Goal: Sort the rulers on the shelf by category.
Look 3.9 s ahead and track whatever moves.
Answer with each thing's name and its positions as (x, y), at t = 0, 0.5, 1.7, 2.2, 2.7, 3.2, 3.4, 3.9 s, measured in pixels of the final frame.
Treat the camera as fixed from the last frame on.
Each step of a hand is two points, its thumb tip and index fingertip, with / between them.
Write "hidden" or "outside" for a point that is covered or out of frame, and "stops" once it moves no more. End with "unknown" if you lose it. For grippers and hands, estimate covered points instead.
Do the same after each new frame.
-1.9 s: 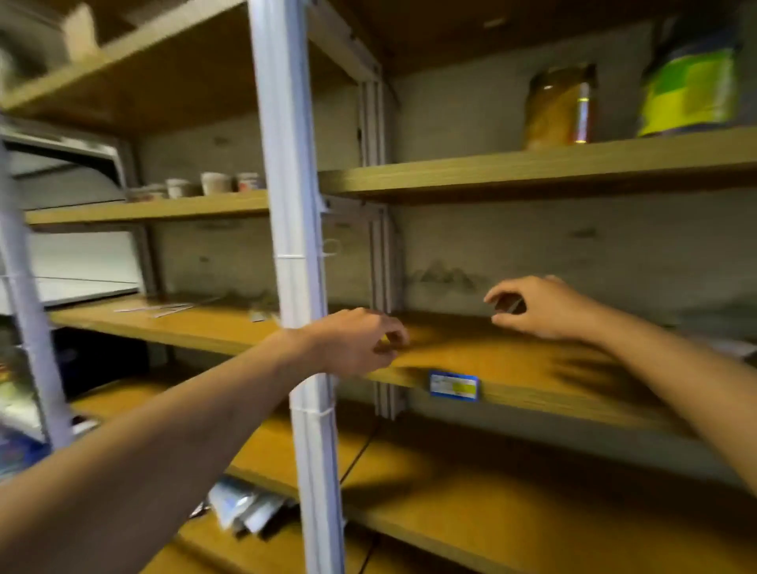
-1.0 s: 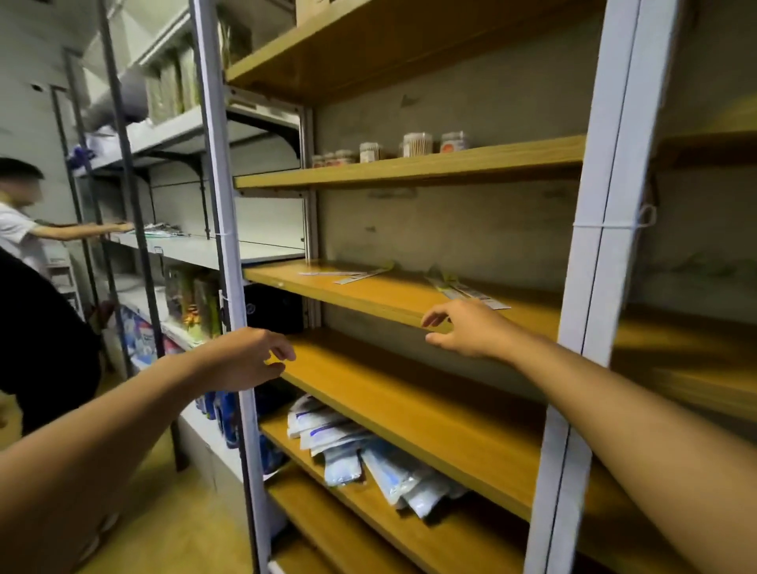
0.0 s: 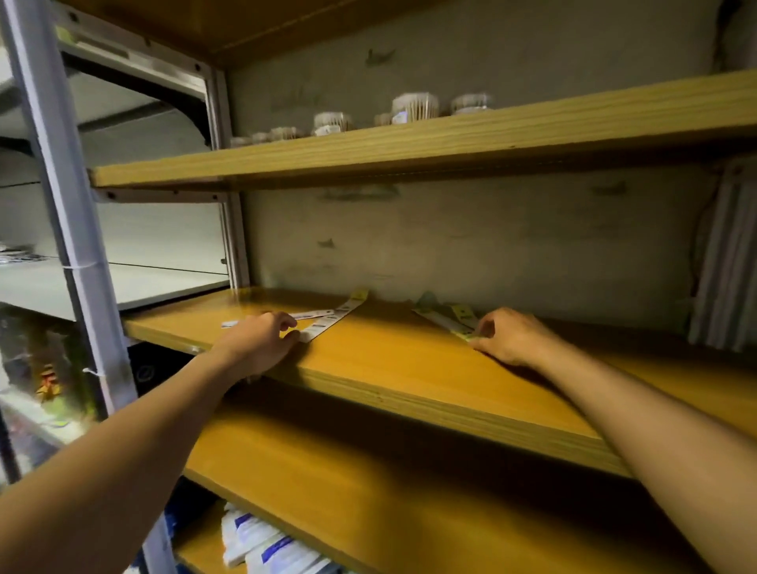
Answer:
yellow-topped ruler pack, barcode side up: (331, 317) (345, 316) outside hidden hidden outside outside outside
ruler pack with yellow label: (450, 323) (472, 349) hidden hidden hidden hidden hidden hidden
left hand: (303, 331)/(297, 320) (315, 329)/(307, 336) outside unknown
right hand: (467, 339)/(474, 331) (493, 363)/(490, 339) unknown

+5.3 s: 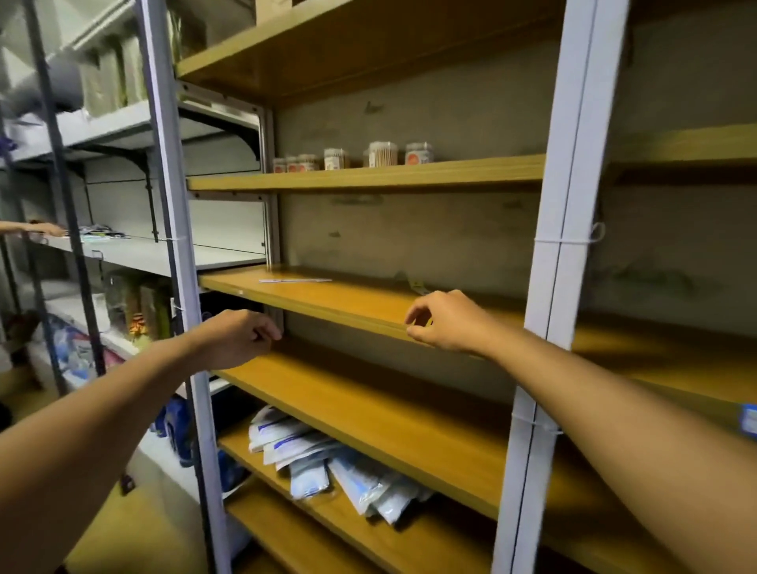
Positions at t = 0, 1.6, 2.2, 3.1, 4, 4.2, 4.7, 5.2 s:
white ruler pack: (296, 281) (300, 283) (467, 264) outside outside outside outside outside
ruler pack with yellow label: (420, 290) (410, 290) (545, 284) hidden outside outside outside outside
left hand: (268, 343)/(281, 338) (300, 286)/(303, 282) (457, 276)/(470, 263) outside outside outside outside outside
right hand: (403, 329)/(401, 323) (421, 289)/(421, 288) (543, 279)/(552, 256) unknown

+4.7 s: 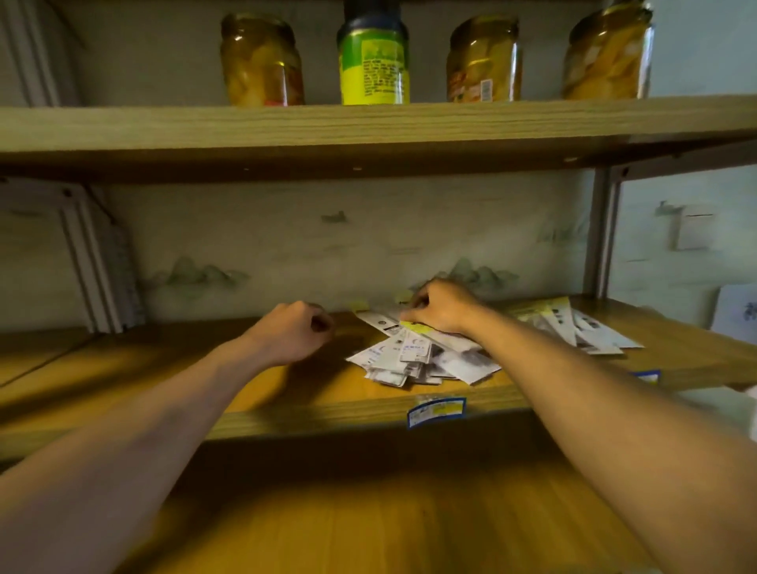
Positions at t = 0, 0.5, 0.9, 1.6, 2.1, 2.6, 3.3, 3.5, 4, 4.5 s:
white ruler pack: (415, 346) (415, 346) (415, 346) (392, 338) (342, 311) (173, 336) (171, 351) (175, 356) (171, 357) (167, 357)
ruler pack with yellow label: (440, 335) (424, 330) (445, 346) (462, 312) (442, 284) (304, 302) (284, 340) (277, 350) stops
left hand: (331, 327)/(334, 325) (358, 314)/(359, 321) (421, 311)/(395, 324) (418, 324)/(399, 333) (347, 309)/(332, 298) (154, 349)/(180, 337) (161, 345)/(183, 335) (166, 358)/(185, 339) (241, 323)/(262, 317) (404, 322)/(397, 330)
right hand: (394, 316)/(411, 312) (438, 317)/(438, 295) (430, 330)/(432, 330) (463, 317)/(460, 303) (445, 299)/(447, 282) (301, 314)/(314, 294) (284, 341)/(297, 317) (285, 352)/(290, 329) (339, 272)/(333, 262) (413, 339)/(430, 334)

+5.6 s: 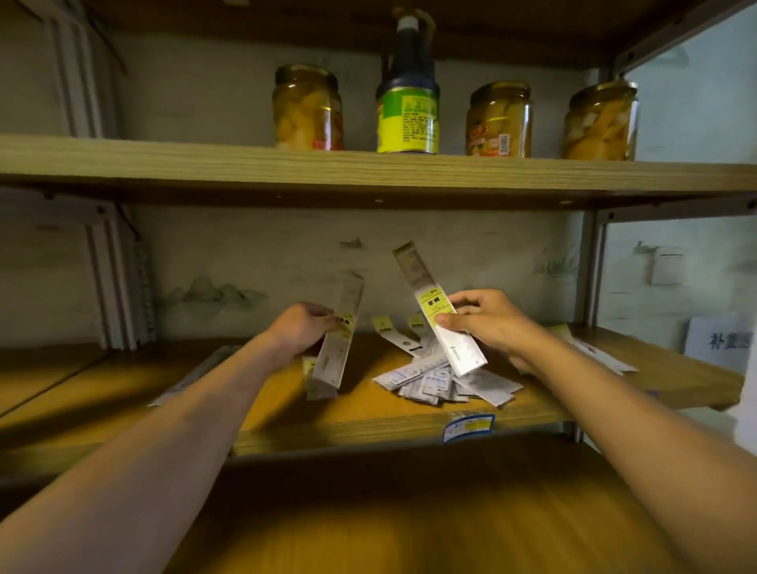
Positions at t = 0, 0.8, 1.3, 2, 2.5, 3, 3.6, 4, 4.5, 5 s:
ruler pack with yellow label: (439, 309) (327, 371) stops
ruler pack with yellow label: (339, 331) (313, 370) (313, 370) hidden hidden hidden hidden hidden hidden hidden
white ruler pack with blue print: (410, 370) (410, 370) (410, 370) (431, 356) (365, 344) (319, 335) (185, 375) (185, 381) hidden hidden
white ruler pack with blue print: hidden (439, 374) (439, 374) (441, 370) (443, 367) (449, 313) (226, 342) (203, 367) (198, 380) (198, 380)
left hand: (339, 321)/(343, 323) (292, 340)/(292, 347) (317, 333)/(313, 335) (428, 356)/(416, 343) (358, 337)/(362, 335) (317, 327)/(320, 324) (191, 358)/(181, 371) (158, 347)/(172, 353) (188, 350)/(203, 343) (397, 350)/(396, 350)
right hand: (435, 318)/(436, 304) (313, 363)/(335, 356) (447, 325)/(448, 325) (481, 333)/(484, 336) (425, 364)/(448, 340) (444, 304)/(443, 299) (223, 337)/(235, 331) (194, 358)/(214, 351) (229, 344)/(230, 337) (440, 368)/(449, 350)

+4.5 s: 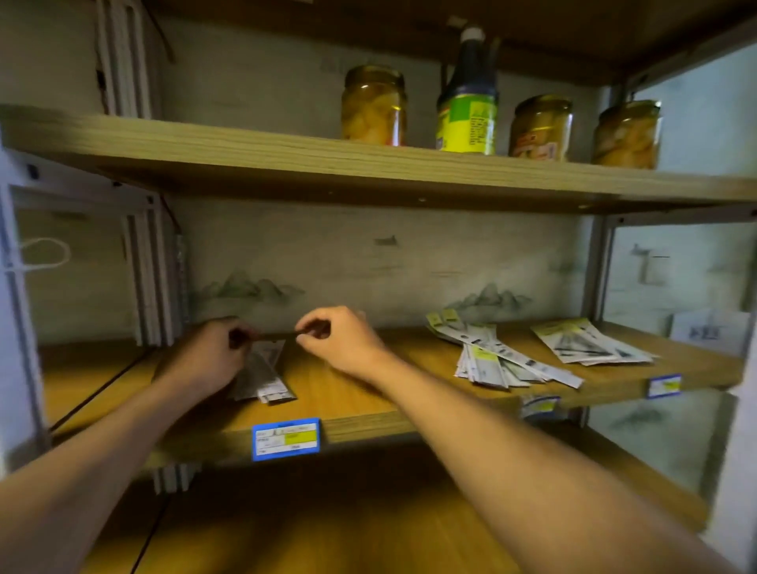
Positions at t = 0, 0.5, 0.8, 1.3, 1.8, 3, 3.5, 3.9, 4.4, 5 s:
yellow-topped ruler pack, barcode side up: (509, 353) (509, 353) (513, 323) (535, 306) (518, 305) (408, 363) stops
ruler pack with yellow label: (485, 361) (485, 361) (485, 362) (453, 324) (382, 340) (374, 371) hidden hidden hidden hidden
white ruler pack with blue print: hidden hidden hidden (473, 358) (473, 358) (473, 358) (468, 357) (431, 320) (254, 347) (253, 371)
yellow-topped ruler pack, barcode side up: hidden hidden hidden (515, 357) (515, 357) (515, 357) (507, 349) (513, 334) (428, 308) (374, 351)
left hand: (249, 343)/(262, 336) (451, 341)/(446, 341) (503, 347)/(462, 351) (453, 325)/(441, 317) (380, 332)/(379, 329) (354, 323)/(351, 316) (485, 348)/(458, 352) (435, 306)/(421, 304) (251, 344)/(239, 336) (249, 355)/(249, 351)
right hand: (300, 336)/(297, 329) (493, 356)/(494, 341) (504, 323)/(496, 317) (523, 303)/(521, 294) (507, 293)/(500, 291) (464, 325)/(463, 322) (490, 349)/(510, 358) (519, 337)/(509, 331) (429, 319)/(423, 307) (366, 350)/(381, 357)

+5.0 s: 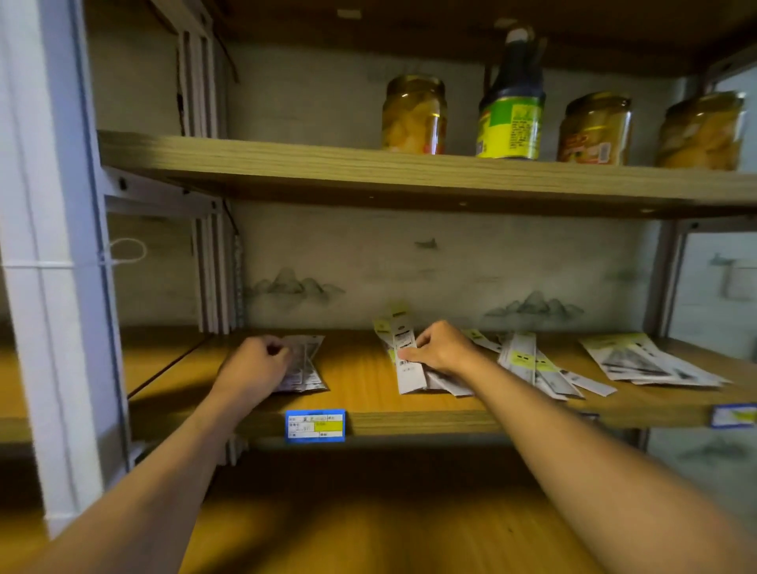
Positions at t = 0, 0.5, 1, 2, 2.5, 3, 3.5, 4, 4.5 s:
ruler pack with yellow label: (520, 359) (520, 359) (529, 356) (515, 320) (410, 336) (386, 360) (393, 371) stops
white ruler pack with blue print: hidden hidden hidden (574, 339) (580, 328) (537, 338) (356, 338) (296, 361) (310, 359)
left hand: (289, 347)/(290, 343) (367, 326)/(375, 322) (544, 361)/(503, 366) (529, 328)/(520, 333) (428, 346)/(418, 345) (415, 353)/(405, 351) (271, 345)/(279, 334) (260, 345)/(271, 333) (442, 330)/(447, 328)
right hand: (398, 350)/(413, 358) (485, 342)/(490, 333) (577, 357)/(573, 351) (543, 328)/(539, 334) (549, 323)/(541, 314) (508, 330)/(501, 318) (348, 326)/(349, 320) (313, 340)/(335, 340) (531, 358)/(524, 346)

